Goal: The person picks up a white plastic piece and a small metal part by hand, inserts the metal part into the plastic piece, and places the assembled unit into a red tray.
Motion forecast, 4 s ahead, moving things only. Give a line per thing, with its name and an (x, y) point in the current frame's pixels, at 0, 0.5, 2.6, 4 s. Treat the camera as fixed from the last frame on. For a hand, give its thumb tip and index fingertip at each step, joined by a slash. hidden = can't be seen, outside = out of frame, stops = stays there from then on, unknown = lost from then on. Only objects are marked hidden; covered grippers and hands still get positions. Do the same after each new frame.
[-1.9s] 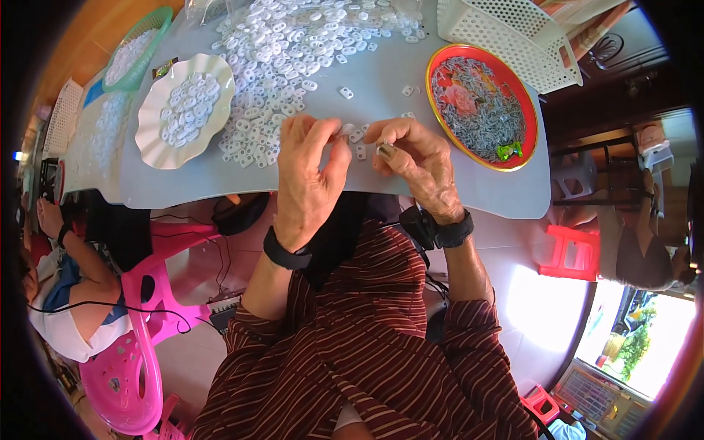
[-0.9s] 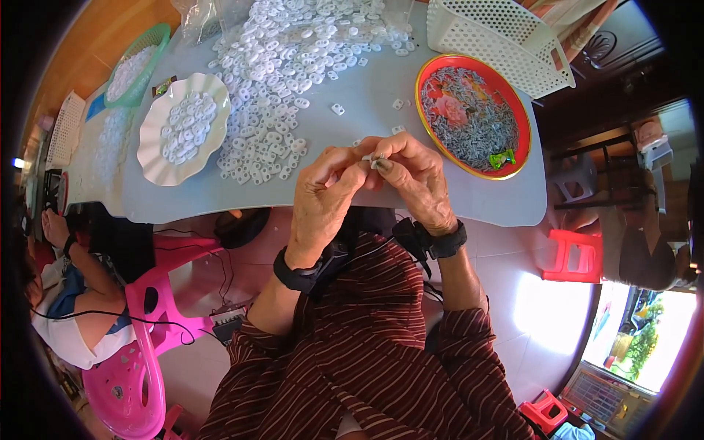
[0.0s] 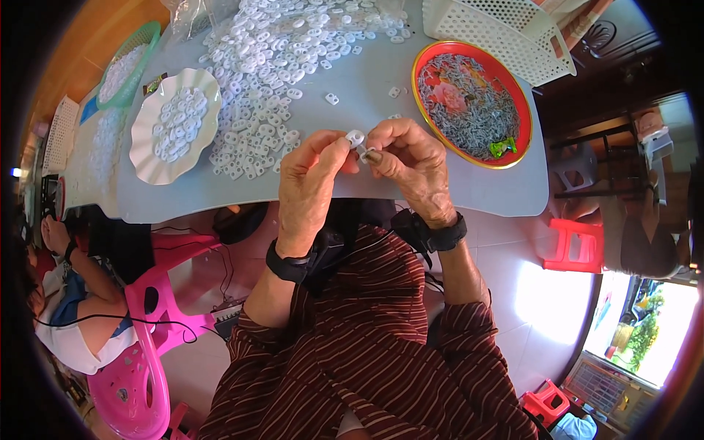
white oval plastic cover: (354, 139) (357, 136) (362, 162) hidden
left hand: (342, 140)/(354, 142) (346, 139)/(357, 142) (349, 155)/(352, 155) (345, 142)/(346, 145)
right hand: (371, 158)/(373, 142) (372, 159)/(377, 138) (357, 173)/(366, 155) (383, 107)/(378, 101)

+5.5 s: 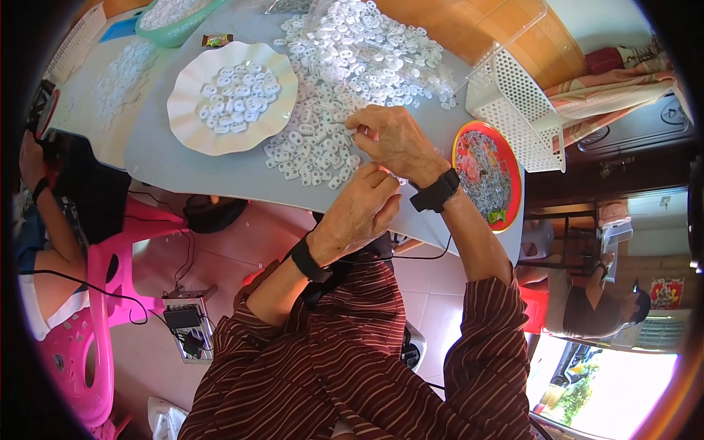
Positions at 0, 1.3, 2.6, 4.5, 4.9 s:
white plastic base plate: (352, 130) (386, 171) (392, 180) stops
small metal pin: hidden hidden hidden (464, 158) (410, 182)
left hand: (398, 198)/(398, 189) (390, 175)/(389, 175) (386, 187)/(386, 185) stops
right hand: (361, 134)/(355, 124) (397, 172)/(394, 170) (467, 162)/(466, 164) (469, 164)/(471, 164) (416, 187)/(419, 171)

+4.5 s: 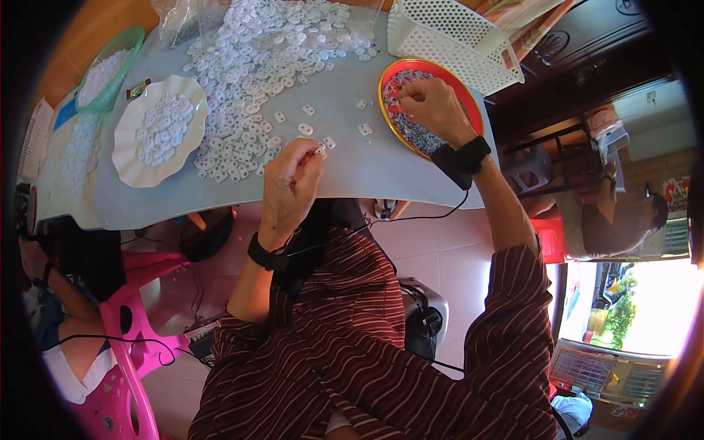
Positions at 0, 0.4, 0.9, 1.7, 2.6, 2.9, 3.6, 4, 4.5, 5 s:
white plastic base plate: (320, 148) (318, 153) (332, 155) (333, 152) stops
small metal pin: (396, 100) (337, 143) (340, 148) (336, 148) (338, 153) (336, 153) hidden hidden hidden hidden
white oval plastic cover: (306, 129) (306, 129) (306, 129) (306, 129) (306, 129) (306, 129) (306, 129) (306, 129) (319, 128) (319, 124)
left hand: (317, 158)/(316, 156) (314, 155)/(316, 156) (329, 156)/(329, 158) (331, 156)/(329, 160) (333, 162)/(331, 157) (331, 163)/(329, 161) (308, 143)/(307, 135) (302, 138)/(307, 122) (305, 137)/(311, 125) (314, 134)/(318, 122)
right hand: (402, 104)/(407, 104) (344, 146)/(342, 129) (344, 149)/(349, 132) (342, 151)/(347, 131) (342, 149)/(344, 153) (343, 150)/(342, 155) (343, 149)/(342, 149) (342, 155)/(340, 151) stops

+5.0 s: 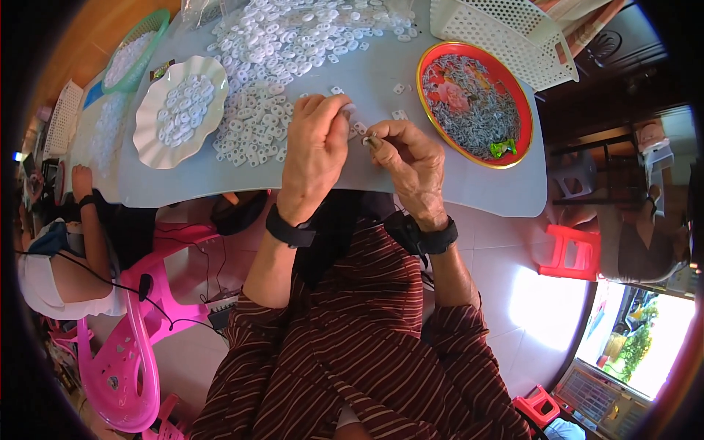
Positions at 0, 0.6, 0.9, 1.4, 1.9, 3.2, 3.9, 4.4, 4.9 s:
white oval plastic cover: (349, 108) (363, 126) (364, 126) (365, 129) (367, 132) (365, 149) (368, 137) hidden hidden
left hand: (343, 118)/(348, 105) (356, 126)/(354, 117) (356, 125)/(354, 116) (357, 128)/(356, 121) (357, 136)/(355, 140) (353, 144)/(347, 149) (362, 141)/(358, 147) (349, 162)/(345, 166) (351, 170)/(349, 167)
right hand: (373, 145)/(370, 136) (368, 143)/(375, 119) (368, 144)/(374, 118) (369, 146)/(373, 120) (371, 146)/(373, 125) (354, 162)/(369, 142) (375, 138)/(369, 133) (479, 35)/(472, 32) (370, 92)/(368, 85)

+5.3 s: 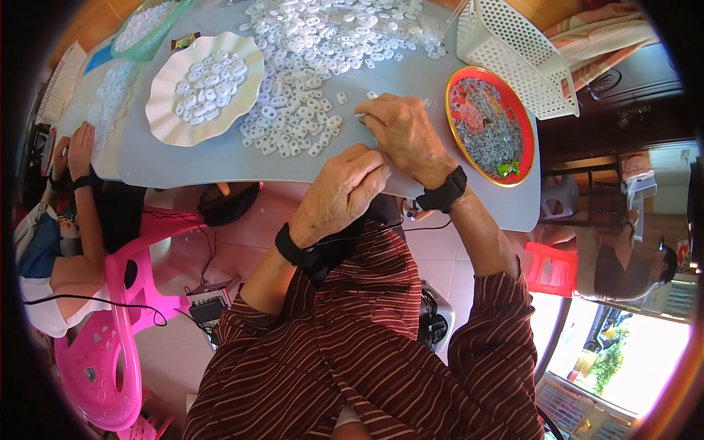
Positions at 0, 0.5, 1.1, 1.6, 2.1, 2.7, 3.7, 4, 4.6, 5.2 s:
white plastic base plate: (361, 117) (369, 124) (372, 131) (378, 141) (379, 141) (375, 141) (376, 142) (375, 141) (381, 142) (382, 142)
small metal pin: hidden hidden hidden hidden hidden (409, 117) (470, 98) (476, 104) (386, 133) (385, 136)
left hand: (383, 170)/(380, 166) (366, 126)/(367, 128) (370, 131)/(374, 134) (370, 140)/(371, 143) (373, 142)/(374, 145) (373, 140)/(373, 144) (369, 143)/(374, 142) (369, 143)/(373, 141) (374, 144)/(372, 145) (380, 144)/(374, 148)
right hand: (367, 121)/(364, 113) (379, 126)/(373, 126) (385, 129)/(383, 128) (470, 114)/(476, 123) (466, 111)/(473, 118) (418, 118)/(410, 115) (480, 111)/(477, 99) (482, 113)/(480, 102) (393, 135)/(395, 116) (391, 137)/(397, 120)

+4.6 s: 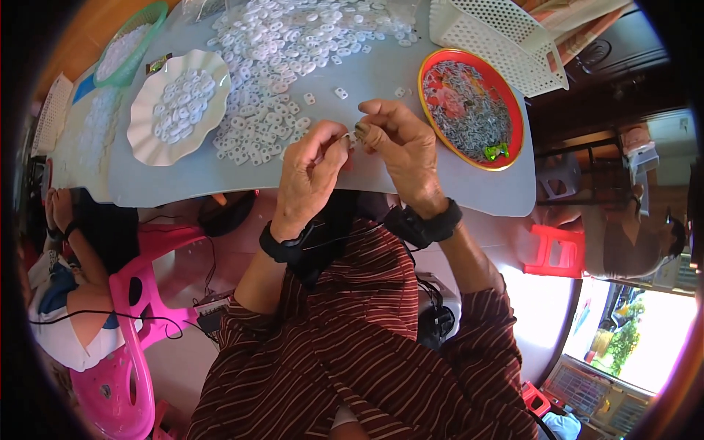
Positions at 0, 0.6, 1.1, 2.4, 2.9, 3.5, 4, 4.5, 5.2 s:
white oval plastic cover: (303, 123) (303, 123) (303, 123) (303, 123) hidden hidden (303, 120) (324, 121) (352, 137)
left hand: (344, 141)/(343, 142) (349, 140)/(345, 145) (351, 139)/(350, 142) (355, 145)/(351, 143) (330, 137)/(323, 122) (298, 131)/(298, 115) (296, 131)/(293, 114) (320, 129)/(317, 122) (349, 140)/(347, 136)
right hand: (364, 129)/(365, 109) (362, 131)/(366, 113) (365, 131)/(366, 124) (365, 136)/(365, 140) (363, 132)/(364, 134) (361, 140)/(361, 138) (359, 142)/(360, 139) (359, 145)/(358, 136) (368, 137)/(363, 133)

